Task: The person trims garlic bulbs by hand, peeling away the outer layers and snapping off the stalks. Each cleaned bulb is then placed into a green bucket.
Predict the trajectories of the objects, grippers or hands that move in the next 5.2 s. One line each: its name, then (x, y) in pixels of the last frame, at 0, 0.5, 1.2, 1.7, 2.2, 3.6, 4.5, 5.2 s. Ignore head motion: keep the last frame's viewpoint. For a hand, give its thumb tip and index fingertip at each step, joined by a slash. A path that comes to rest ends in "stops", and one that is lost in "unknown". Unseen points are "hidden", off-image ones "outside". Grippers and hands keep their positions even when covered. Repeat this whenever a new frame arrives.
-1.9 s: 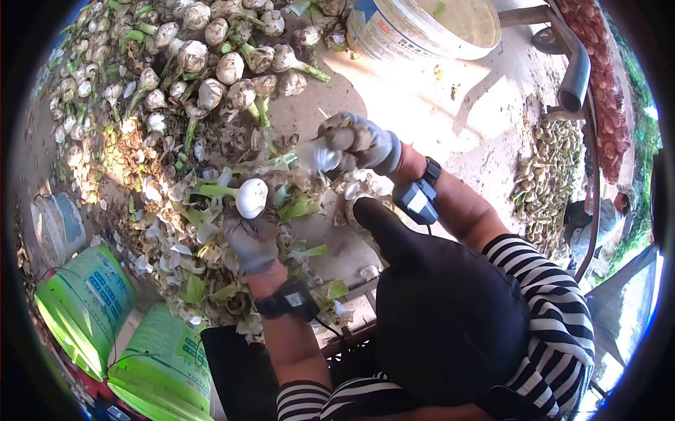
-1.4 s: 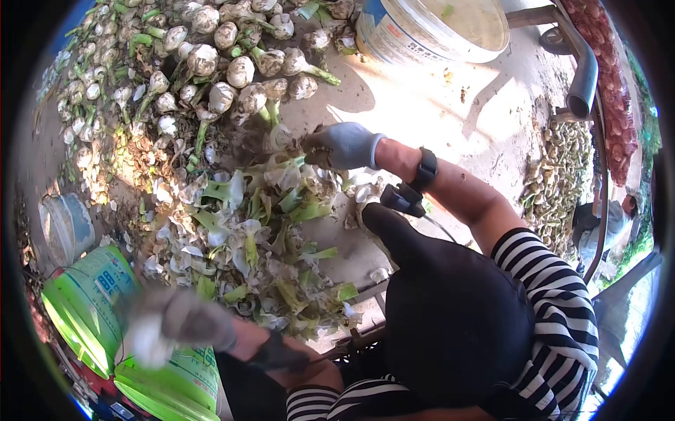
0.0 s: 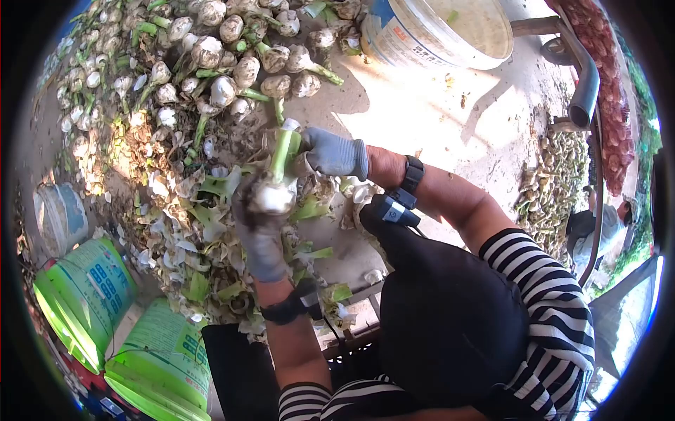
garlic bulb with thick green stalk: (271, 196) (281, 187) (270, 188) (257, 198) (247, 194) (260, 189) (268, 208) (242, 212)
left hand: (268, 214)/(252, 180) (251, 194)/(243, 176) (249, 199)/(240, 184) (226, 206)/(234, 186) (226, 203)/(233, 185) (242, 207)/(236, 188) (252, 227)/(242, 202) (225, 235)/(213, 202)
right hand: (286, 172)/(279, 172) (303, 181)/(292, 178) (297, 186)/(296, 176) (298, 175)/(281, 169) (310, 179)/(291, 173) (294, 164)/(296, 161) (278, 187)/(282, 181) (300, 194)/(283, 189)

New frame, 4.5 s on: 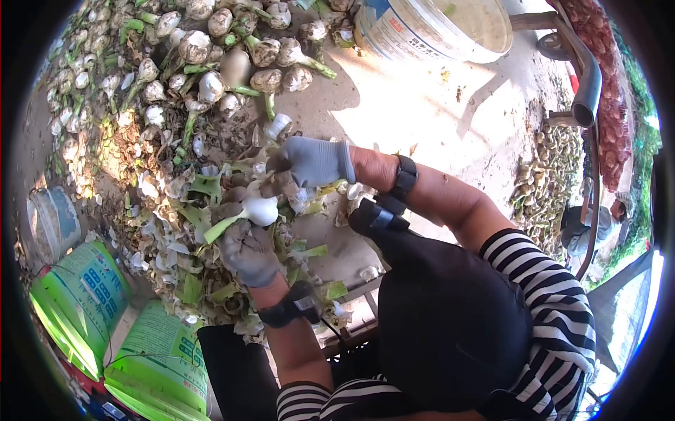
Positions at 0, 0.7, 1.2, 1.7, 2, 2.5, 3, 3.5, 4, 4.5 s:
garlic bulb with thick green stalk: (259, 208) (233, 214) (237, 207) (238, 203) (242, 208) (227, 191) (116, 366) hidden hidden hidden
dirty garlic bulb with green stalk: (296, 79) (296, 79) (296, 79) (296, 79) (296, 79) (296, 79) (296, 79) (294, 94) (290, 187) (274, 184)
left hand: (243, 230)/(232, 203) (216, 237)/(202, 204) (218, 228)/(211, 202) (221, 229)/(213, 198) (217, 228)/(211, 205) (218, 208)/(221, 182) (125, 342)/(118, 330) (277, 176)/(266, 154) (306, 199)/(280, 167) (252, 195)/(269, 173)
right hand: (269, 187)/(273, 180) (292, 193)/(275, 188) (284, 218)/(269, 214) (282, 212)/(264, 216) (286, 188)/(266, 186) (282, 173)/(263, 169) (300, 125)/(285, 107) (311, 123)/(288, 111) (297, 171)/(289, 164) (305, 166)/(300, 171)

